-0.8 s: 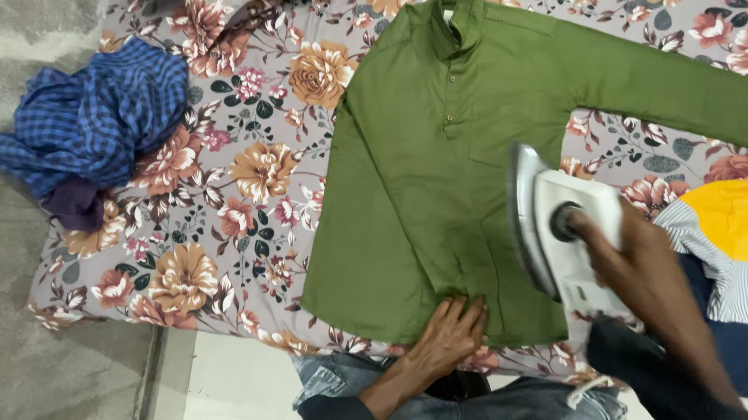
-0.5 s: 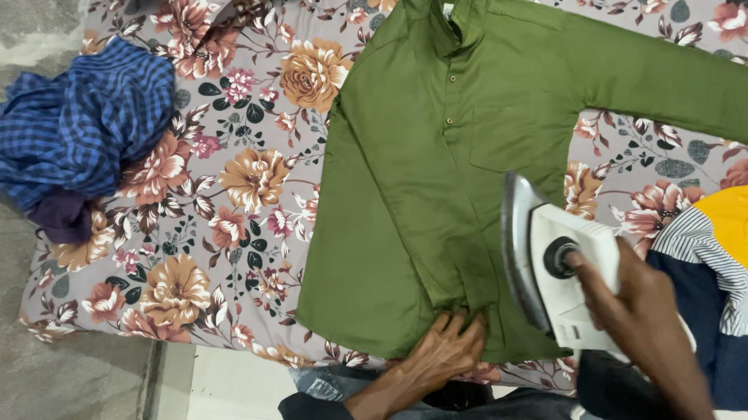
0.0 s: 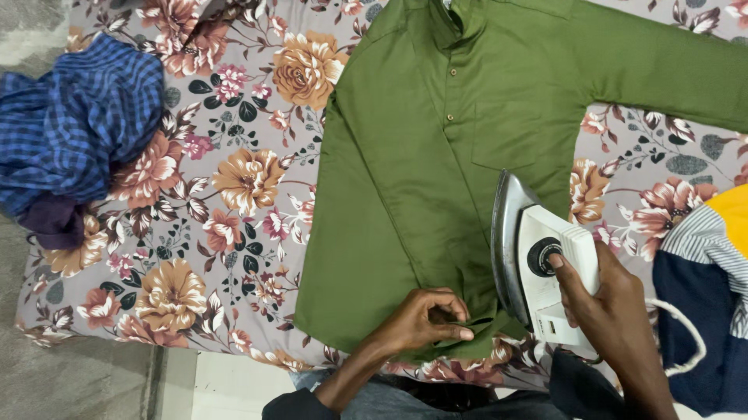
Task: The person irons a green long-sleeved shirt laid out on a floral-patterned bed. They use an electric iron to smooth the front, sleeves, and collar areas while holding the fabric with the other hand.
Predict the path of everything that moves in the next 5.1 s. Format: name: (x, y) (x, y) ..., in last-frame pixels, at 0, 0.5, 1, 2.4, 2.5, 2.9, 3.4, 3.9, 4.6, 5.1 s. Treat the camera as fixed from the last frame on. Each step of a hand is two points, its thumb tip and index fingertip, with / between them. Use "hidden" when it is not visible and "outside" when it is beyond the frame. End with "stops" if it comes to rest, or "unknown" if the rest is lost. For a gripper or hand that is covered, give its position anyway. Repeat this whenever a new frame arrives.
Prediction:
white electric iron: (545, 266) (534, 279) (531, 277) (676, 290) (685, 261) (652, 96) (644, 55) (712, 65) outside outside
green long-sleeved shirt: (446, 175) (439, 183) (437, 197) (448, 181) (453, 161) stops
left hand: (470, 338)/(462, 327) (287, 185)/(284, 185) (91, 91)/(95, 92) (575, 374)/(583, 357) (583, 360)/(588, 347) (551, 82)/(557, 47) (547, 74)/(540, 36) (544, 76)/(537, 39) (536, 81)/(531, 44) (540, 82)/(534, 46)
right hand: (554, 262)/(565, 266) (538, 271)/(550, 278) (539, 274)/(550, 281) (698, 287)/(700, 295) (704, 254)/(701, 262) (697, 56)/(688, 64) (685, 4)/(674, 22) outside/(746, 31) outside outside

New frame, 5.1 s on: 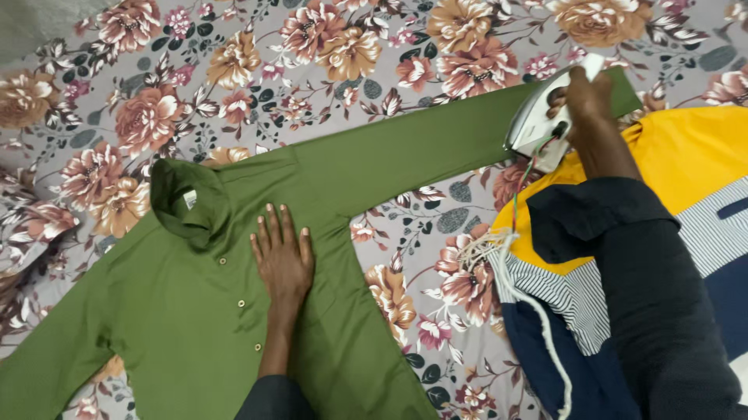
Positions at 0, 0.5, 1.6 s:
white electric iron: (549, 117) (533, 106) (143, 336)
left hand: (304, 231)/(280, 206) (307, 224)/(282, 200) (52, 347)/(8, 340)
right hand: (572, 68)/(568, 80) (546, 74)/(545, 79) (113, 331)/(139, 305)

